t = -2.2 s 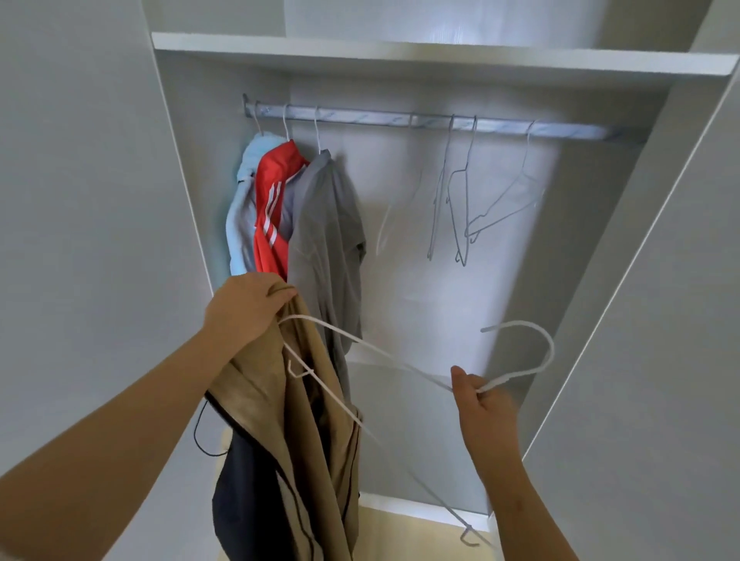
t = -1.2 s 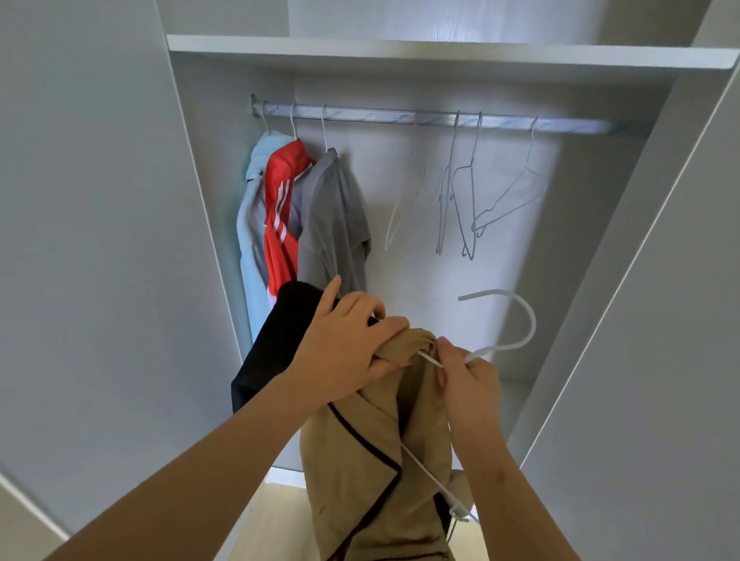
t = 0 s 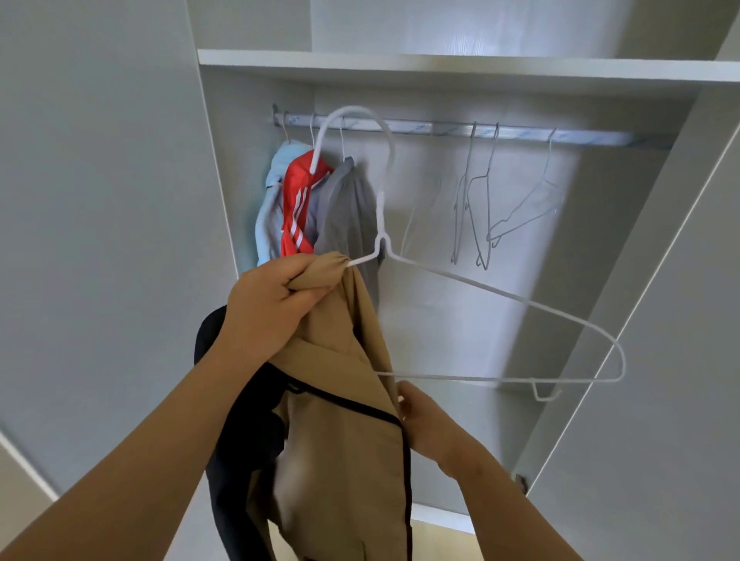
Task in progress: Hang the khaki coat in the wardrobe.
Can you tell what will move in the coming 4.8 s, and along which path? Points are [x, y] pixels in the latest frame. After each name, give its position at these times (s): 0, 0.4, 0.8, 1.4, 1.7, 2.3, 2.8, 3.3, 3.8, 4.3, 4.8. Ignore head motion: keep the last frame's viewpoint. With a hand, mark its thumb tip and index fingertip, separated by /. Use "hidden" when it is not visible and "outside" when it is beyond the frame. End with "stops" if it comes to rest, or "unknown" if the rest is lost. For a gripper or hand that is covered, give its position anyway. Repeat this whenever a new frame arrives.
khaki coat with black sleeves: [324, 428] [305, 429] [311, 460] [330, 461] [352, 457] [364, 439] [369, 452] [375, 452] [384, 447] [413, 436] [410, 438]
white wire hanger: [384, 301] [339, 296] [332, 361] [364, 369] [388, 345] [395, 343] [405, 352] [399, 341] [416, 358] [458, 330] [439, 347]
left hand: [322, 267]/[324, 250] [294, 272]/[296, 270] [281, 334]/[258, 335] [316, 322]/[303, 333] [340, 342]/[331, 344] [341, 334]/[334, 332] [351, 347]/[351, 344] [356, 334]/[349, 339] [355, 338]/[359, 338] [399, 379]/[392, 365] [401, 337]/[401, 312]
right hand: [378, 413]/[374, 407] [409, 426]/[408, 435] [442, 387]/[439, 411] [435, 372]/[447, 397] [394, 348]/[399, 372] [457, 345]/[457, 361] [435, 349]/[437, 382] [403, 343]/[412, 364] [422, 358]/[412, 354] [459, 333]/[456, 335] [445, 346]/[442, 352]

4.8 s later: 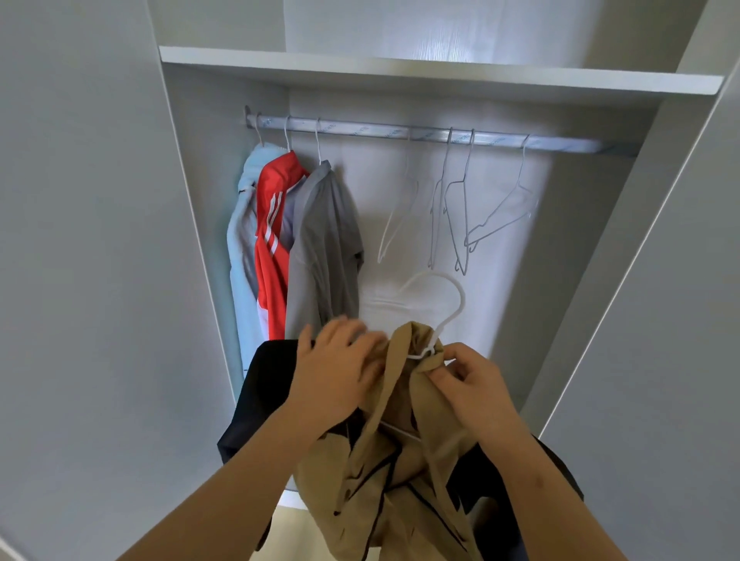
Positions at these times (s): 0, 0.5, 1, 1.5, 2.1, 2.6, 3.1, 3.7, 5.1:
khaki coat with black sleeves: [393, 457] [390, 475] [402, 439] [362, 344] [335, 257] [348, 208] [344, 225] [333, 224] [337, 272]
white wire hanger: [421, 361] [434, 377] [412, 340] [369, 268] [347, 197] [357, 131] [354, 154] [348, 160] [348, 160]
left hand: [382, 350]/[381, 323] [390, 357]/[385, 346] [353, 340]/[356, 339] [323, 267]/[329, 264] [321, 200]/[324, 194] [312, 204]/[319, 196] [309, 212]/[320, 201] [307, 225]/[317, 205] [333, 354]/[343, 353]
right hand: [427, 359]/[424, 365] [430, 369]/[425, 384] [422, 359]/[406, 361] [377, 287]/[375, 290] [356, 217]/[355, 216] [370, 162]/[361, 147] [356, 184]/[362, 171] [327, 236]/[345, 205] [372, 361]/[377, 358]

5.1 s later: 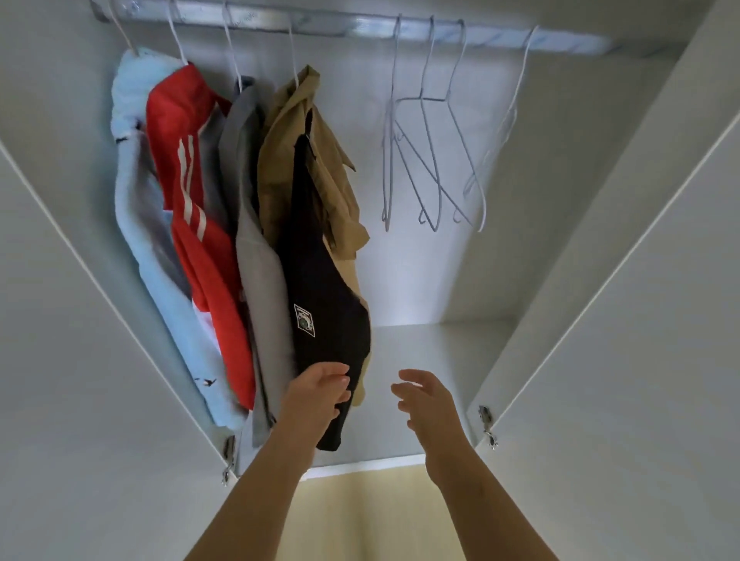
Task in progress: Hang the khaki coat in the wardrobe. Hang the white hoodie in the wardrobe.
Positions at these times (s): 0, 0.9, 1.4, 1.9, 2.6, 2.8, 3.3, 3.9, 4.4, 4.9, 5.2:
left hand: [335, 377]/[348, 373] outside unknown
right hand: [392, 381]/[394, 371] outside unknown

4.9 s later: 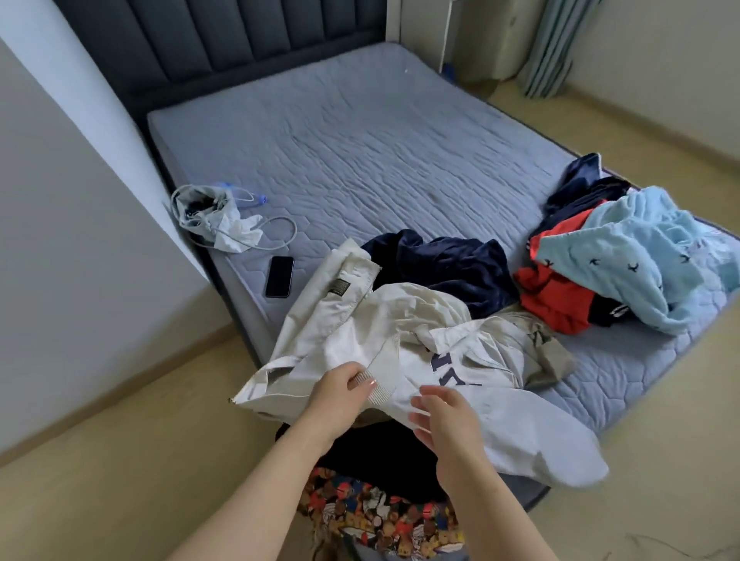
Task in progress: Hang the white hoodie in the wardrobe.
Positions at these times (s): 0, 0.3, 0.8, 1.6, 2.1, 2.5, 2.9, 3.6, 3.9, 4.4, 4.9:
white hoodie with black letters: [405, 364] [414, 334] [432, 258] [384, 381] [381, 369] [401, 398] [432, 363] [436, 166] [400, 337] [377, 380] [399, 389]
left hand: [372, 377]/[372, 390] [384, 233]/[389, 246] unknown
right hand: [427, 399]/[418, 387] [438, 311]/[435, 293] outside [385, 348]/[400, 353] [424, 338]/[426, 339] [442, 354]/[436, 353] [480, 226]/[482, 242] unknown

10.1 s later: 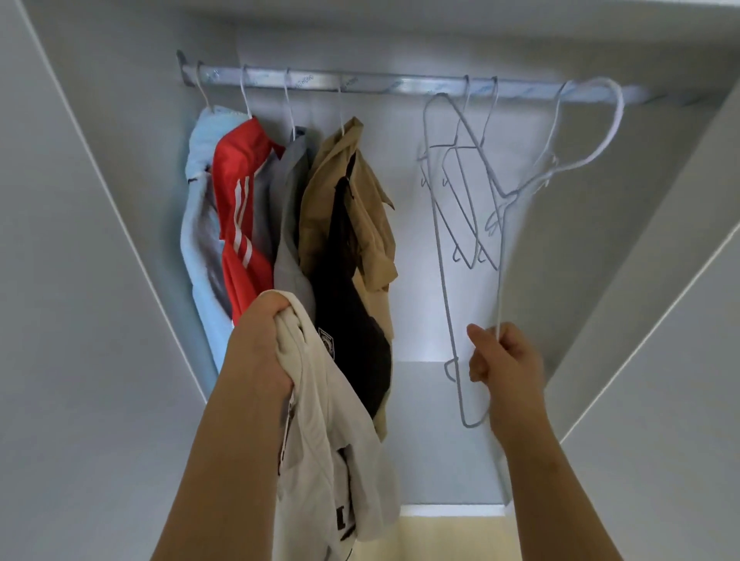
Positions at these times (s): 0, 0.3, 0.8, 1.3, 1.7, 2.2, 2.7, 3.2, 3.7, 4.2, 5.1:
white hoodie with black letters: [338, 407] [344, 463] [376, 491] [377, 514] [388, 507] [404, 487] [407, 477] [428, 473] [438, 485] [411, 451] [395, 450]
white wire hanger: [472, 249] [505, 325] [487, 373] [492, 407] [519, 423] [505, 426] [467, 429] [494, 413] [495, 386] [438, 313] [447, 330]
right hand: [466, 325]/[489, 353] [484, 344]/[521, 378] [568, 323]/[558, 369] [533, 357]/[573, 416] [555, 378]/[612, 428] [546, 358]/[581, 399] [500, 355]/[525, 395] [529, 342]/[540, 388] [542, 321]/[554, 338] [472, 403]/[459, 414] [408, 412]/[388, 385]

